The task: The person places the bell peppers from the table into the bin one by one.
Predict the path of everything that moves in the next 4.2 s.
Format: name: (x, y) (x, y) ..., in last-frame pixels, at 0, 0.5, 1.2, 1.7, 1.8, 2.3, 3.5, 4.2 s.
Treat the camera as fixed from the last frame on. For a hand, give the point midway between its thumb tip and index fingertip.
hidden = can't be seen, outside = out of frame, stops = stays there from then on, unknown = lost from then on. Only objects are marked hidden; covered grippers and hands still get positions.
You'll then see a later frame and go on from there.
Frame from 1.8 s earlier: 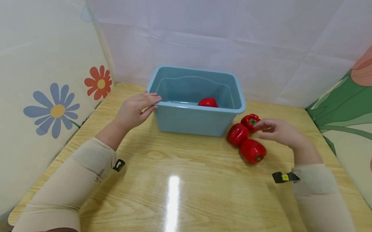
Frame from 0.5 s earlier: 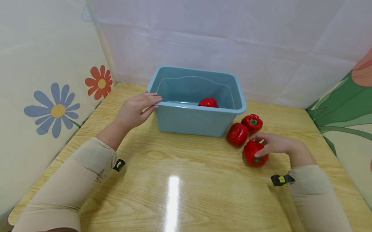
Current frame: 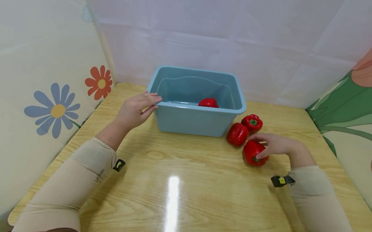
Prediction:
red bell pepper: (255, 153) (258, 148) (265, 120) (259, 97) (256, 95) (242, 87) (232, 87) (198, 100)
right hand: (245, 148) (247, 143) (258, 116) (254, 92) (251, 90) (239, 81) (231, 78) (231, 80)

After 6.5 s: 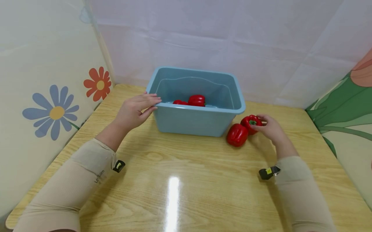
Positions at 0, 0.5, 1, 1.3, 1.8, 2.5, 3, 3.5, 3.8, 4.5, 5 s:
red bell pepper: (251, 124) (251, 124) (253, 124) (253, 124) (254, 123) (264, 110) (269, 98) (266, 85) (257, 81) (239, 84) (233, 86)
right hand: (247, 120) (246, 121) (247, 123) (246, 124) (249, 122) (259, 107) (265, 94) (262, 81) (253, 78) (234, 82) (229, 84)

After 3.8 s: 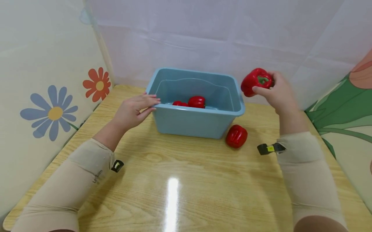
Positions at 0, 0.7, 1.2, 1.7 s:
red bell pepper: (256, 82) (238, 85) (233, 87) (213, 103)
right hand: (253, 79) (234, 83) (228, 85) (228, 86)

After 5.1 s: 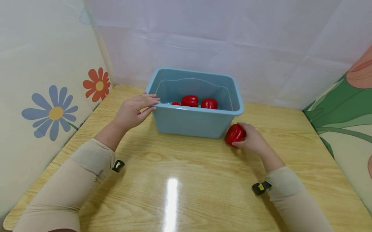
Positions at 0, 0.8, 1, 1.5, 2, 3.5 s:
red bell pepper: (235, 135) (245, 126) (250, 118) (257, 98) (248, 90) (219, 101)
right hand: (229, 132) (240, 122) (245, 115) (254, 94) (245, 87) unknown

